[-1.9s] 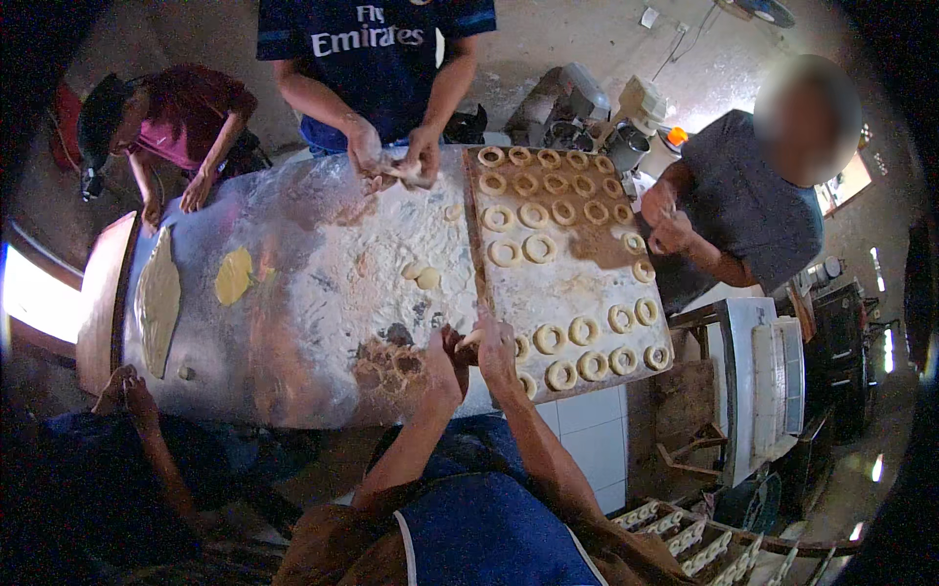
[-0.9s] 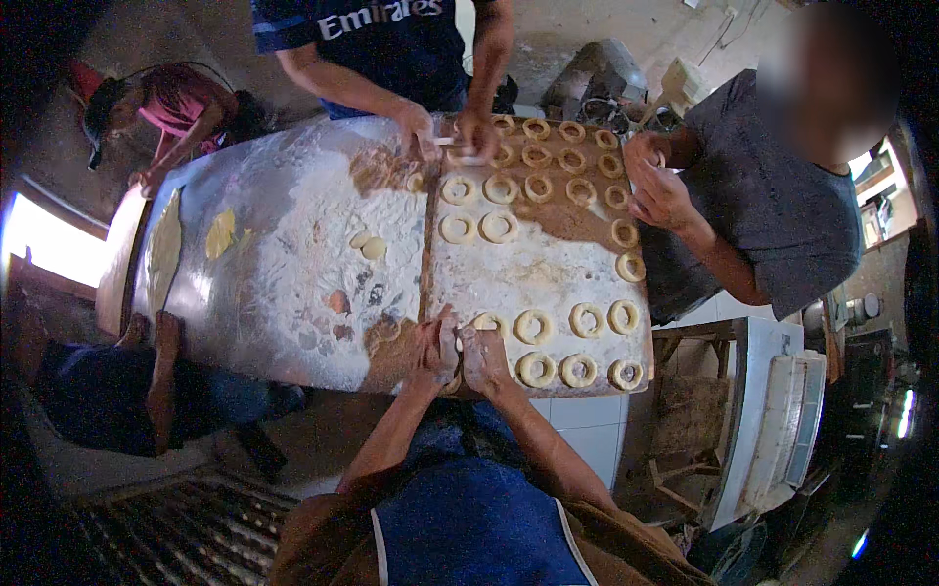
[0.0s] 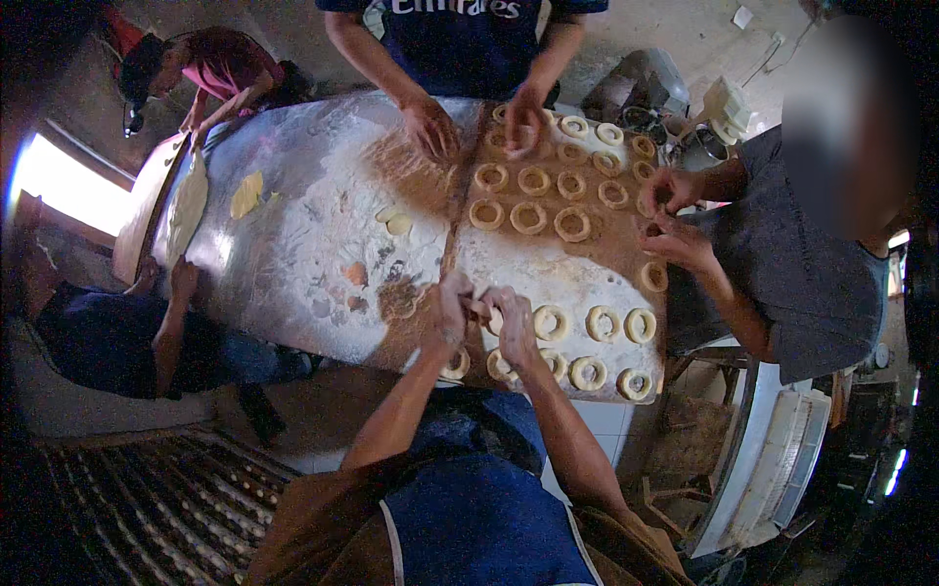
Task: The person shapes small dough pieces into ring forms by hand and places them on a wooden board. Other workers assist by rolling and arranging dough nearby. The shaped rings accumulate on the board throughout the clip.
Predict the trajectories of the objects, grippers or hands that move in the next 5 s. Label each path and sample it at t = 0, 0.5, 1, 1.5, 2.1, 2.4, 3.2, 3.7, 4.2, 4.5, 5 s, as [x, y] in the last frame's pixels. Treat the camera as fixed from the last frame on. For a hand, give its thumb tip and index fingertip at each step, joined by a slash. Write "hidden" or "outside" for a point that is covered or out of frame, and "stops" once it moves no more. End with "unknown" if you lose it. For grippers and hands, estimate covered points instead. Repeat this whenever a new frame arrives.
dough ring: [478, 309] [470, 265] stops
dough piece: hidden hidden hidden [423, 232] [382, 266] [376, 291] [342, 294] [342, 290] [344, 302] [351, 305] [381, 312]
left hand: [453, 271]/[463, 286] [464, 260]/[464, 246] [409, 282]/[401, 273] [389, 237]/[383, 232] [388, 272]/[390, 262] [367, 297]/[369, 287] [334, 305]/[333, 268] [332, 266]/[343, 275] [334, 276]/[350, 289] [366, 294]/[373, 306] [369, 288]/[380, 293]
right hand: [473, 306]/[479, 303] [537, 354]/[556, 326] [627, 352]/[642, 341] [596, 360]/[613, 348] [442, 348]/[454, 328] [376, 302]/[389, 282] [371, 264]/[364, 280] [357, 270]/[353, 285] [346, 289]/[355, 308] [338, 296]/[351, 319] [391, 329]/[401, 335]

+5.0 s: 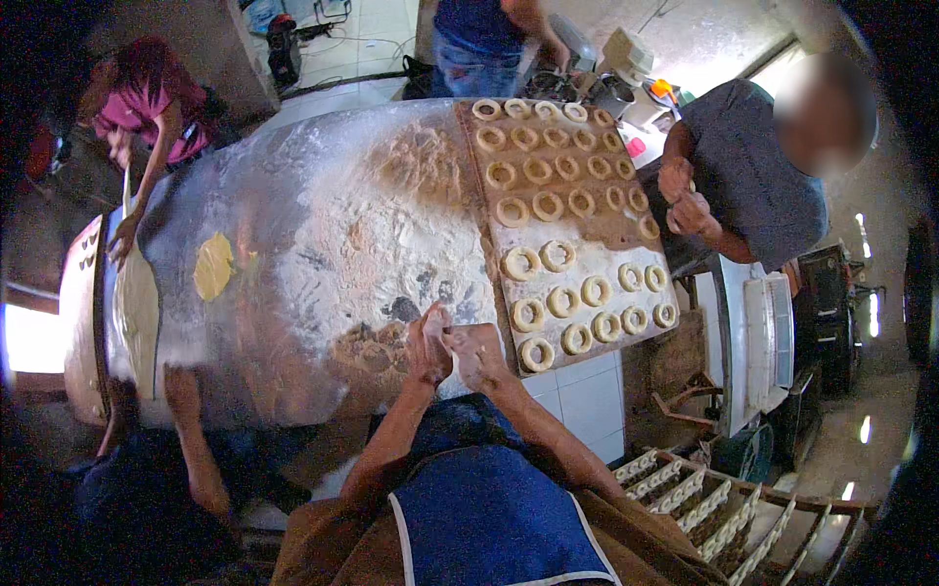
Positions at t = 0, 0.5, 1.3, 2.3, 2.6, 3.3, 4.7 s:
dough ring: [521, 264] [521, 264] [521, 264] [521, 264] [521, 264] [521, 264] [494, 264]
dough piece: [445, 335] [511, 328] [599, 246] [600, 241] [600, 241] [600, 241] [578, 235]
floured wooden board: [569, 229] [569, 229] [569, 229] [569, 229] [569, 229] [569, 229] [550, 196]
left hand: [426, 316]/[439, 317] [491, 293]/[500, 299] [561, 233]/[556, 236] [543, 298]/[533, 285] [520, 317]/[509, 310] [506, 312]/[492, 301] [462, 336]/[468, 328]
right hand: [451, 348]/[458, 350] [507, 343]/[507, 317] [603, 268]/[613, 248] [618, 309]/[625, 284] [657, 292]/[664, 279] [673, 293]/[672, 296] [669, 267]/[646, 260]

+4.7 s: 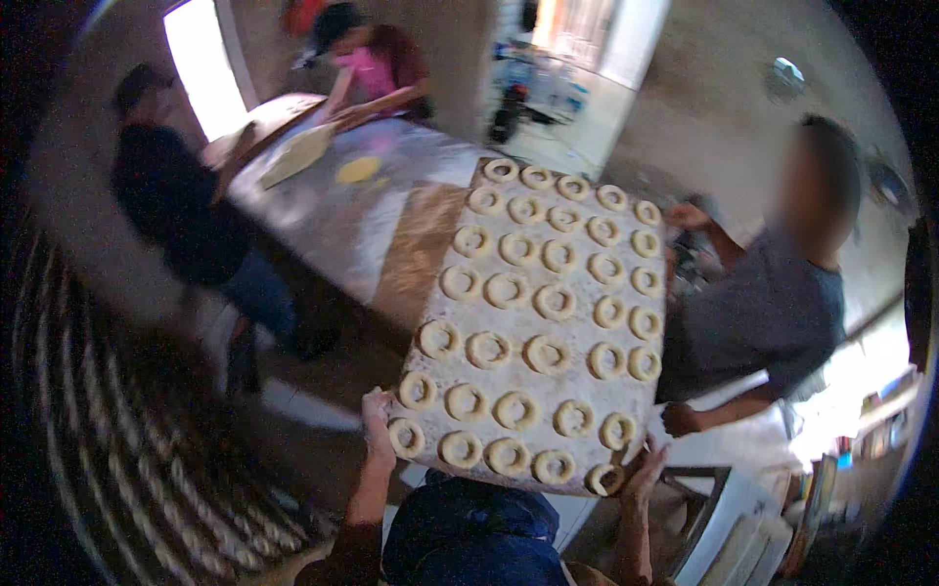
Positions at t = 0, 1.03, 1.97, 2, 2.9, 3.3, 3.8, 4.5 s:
dough ring: [439, 338] [380, 503] hidden hidden hidden hidden hidden hidden
dough piece: [547, 353] [394, 443] hidden hidden hidden hidden hidden hidden
floured wooden board: [546, 311] [368, 433] [342, 469] [344, 473] [319, 504] [295, 495] hidden hidden
left hand: [375, 390]/[392, 392] [423, 535]/[419, 530] [422, 480]/[426, 476] [423, 478]/[426, 475] [394, 520]/[391, 511] [396, 550]/[390, 539] [356, 479]/[362, 480] [451, 449]/[445, 430]
right hand: [668, 446]/[645, 431] [460, 367]/[451, 375] [316, 399]/[318, 403] [314, 400]/[315, 404] [287, 454]/[285, 457] [282, 473]/[285, 476] [354, 430]/[358, 427] [484, 453]/[493, 436]

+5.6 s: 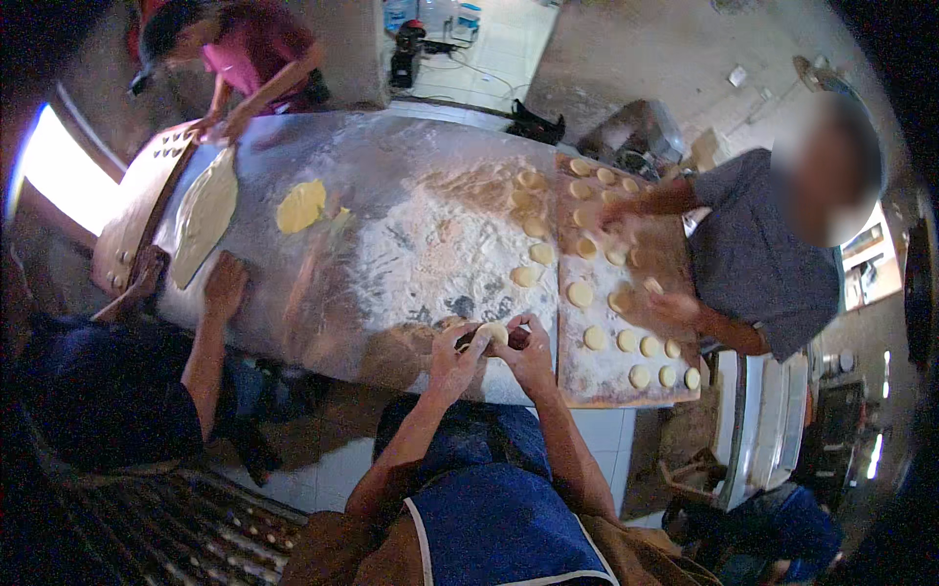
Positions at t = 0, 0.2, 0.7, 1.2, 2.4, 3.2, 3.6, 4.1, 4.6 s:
dough piece: [491, 335] [497, 343] [522, 361] [579, 372] stops
dough disc: [438, 320] [413, 306] stops
dough disc: [594, 338] [594, 338] [594, 338] [594, 338] [594, 338] [584, 330] [531, 334] [449, 339] [449, 339]
dough piece: [640, 377] [640, 377] [640, 377] [640, 377] [640, 377] [619, 380] [504, 346] [526, 341] [564, 355]
left hand: [485, 335]/[485, 330] [491, 341]/[489, 331] [507, 374]/[504, 336] [550, 338]/[556, 346] [558, 353]/[542, 355] [584, 341]/[585, 328] [462, 312]/[444, 293] [522, 344]/[515, 333] [548, 334]/[553, 324]
right hand: [494, 343]/[509, 327] [496, 349]/[522, 325] [550, 342]/[533, 358] [586, 347]/[560, 366] [581, 387]/[590, 372] [616, 381]/[624, 370] [512, 346]/[514, 331] [518, 347]/[542, 326] [559, 353]/[589, 343]

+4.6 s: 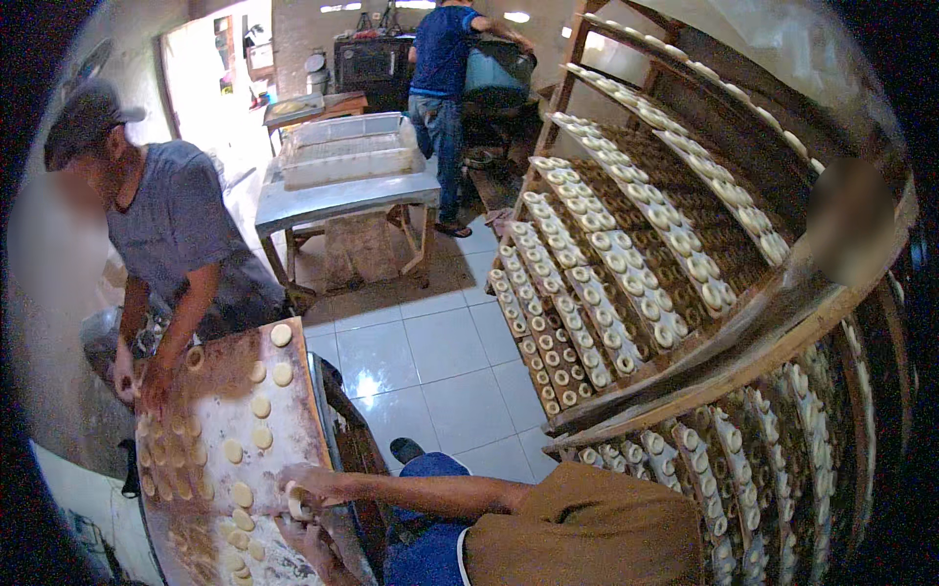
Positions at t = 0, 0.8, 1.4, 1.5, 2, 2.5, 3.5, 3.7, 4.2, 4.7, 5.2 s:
dough piece: [298, 502] [297, 520] [302, 513] [303, 501] [283, 487] stops
dough piece: [261, 437] [261, 437] [261, 437] [261, 437] [258, 435] [270, 461] [318, 568] [312, 561] [295, 536] [305, 489] [313, 458]
left hand: [288, 511]/[281, 500] [287, 507]/[288, 501] [290, 520]/[297, 517] [291, 514]/[297, 520] [285, 495]/[276, 506] [288, 511]/[279, 520] [319, 576]/[309, 577] [325, 571]/[302, 574] [285, 555]/[288, 546] [297, 506]/[295, 489] [296, 460]/[302, 463]
right hand: [297, 512]/[276, 486] [293, 524]/[298, 520] [295, 509]/[302, 514] [296, 505]/[301, 509] [278, 444]/[250, 438] [279, 464]/[268, 460] [332, 569]/[302, 558] [310, 558]/[304, 552] [265, 520]/[296, 531] [287, 478]/[313, 482] [301, 458]/[316, 460]

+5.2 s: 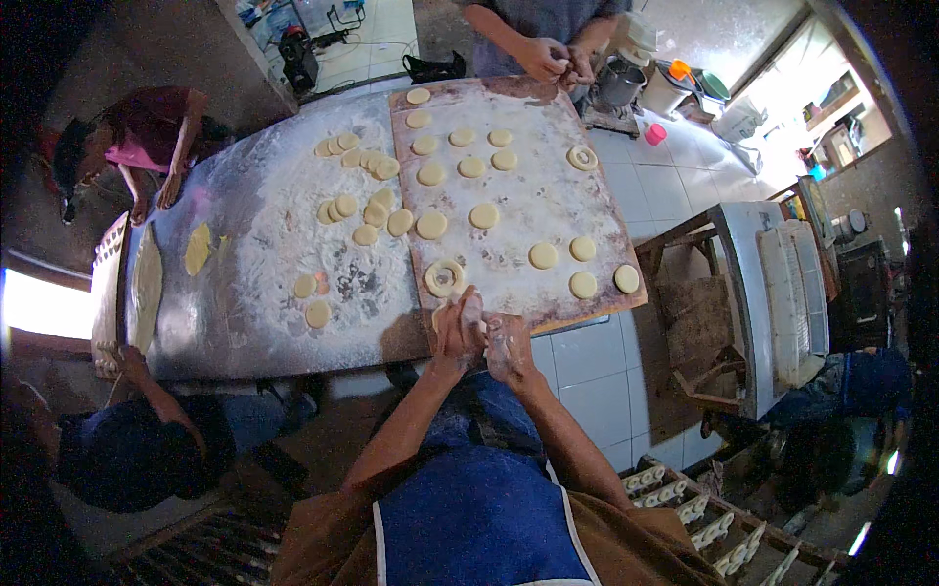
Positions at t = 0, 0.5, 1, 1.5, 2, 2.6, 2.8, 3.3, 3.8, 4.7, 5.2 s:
dough piece: [481, 328] [507, 310] stops
dough piece: [543, 255] [543, 255] [542, 252] [372, 304] [343, 306] [363, 311] [379, 300] [442, 292] [474, 302] [496, 269] [497, 267]
dough disc: [582, 286] [582, 286] [582, 286] [582, 286] [582, 286] [582, 286] [582, 286] [582, 286] [582, 286] [584, 283] [536, 280]
left hand: [478, 305]/[475, 308] [488, 288]/[477, 287] [488, 307]/[480, 294] [335, 339]/[332, 334] [335, 308]/[339, 303] [362, 320]/[356, 289] [363, 303]/[359, 283] [414, 267]/[432, 275] [447, 275]/[458, 278] [486, 263]/[473, 251] [389, 295]/[381, 290]
right hand: [481, 318]/[479, 329] [506, 321]/[523, 305] [534, 265]/[538, 248] [383, 308]/[380, 297] [354, 318]/[368, 293] [370, 289]/[367, 279] [404, 273]/[398, 296] [449, 271]/[439, 291] [477, 287]/[471, 304] [557, 281]/[576, 261] [529, 280]/[536, 272]

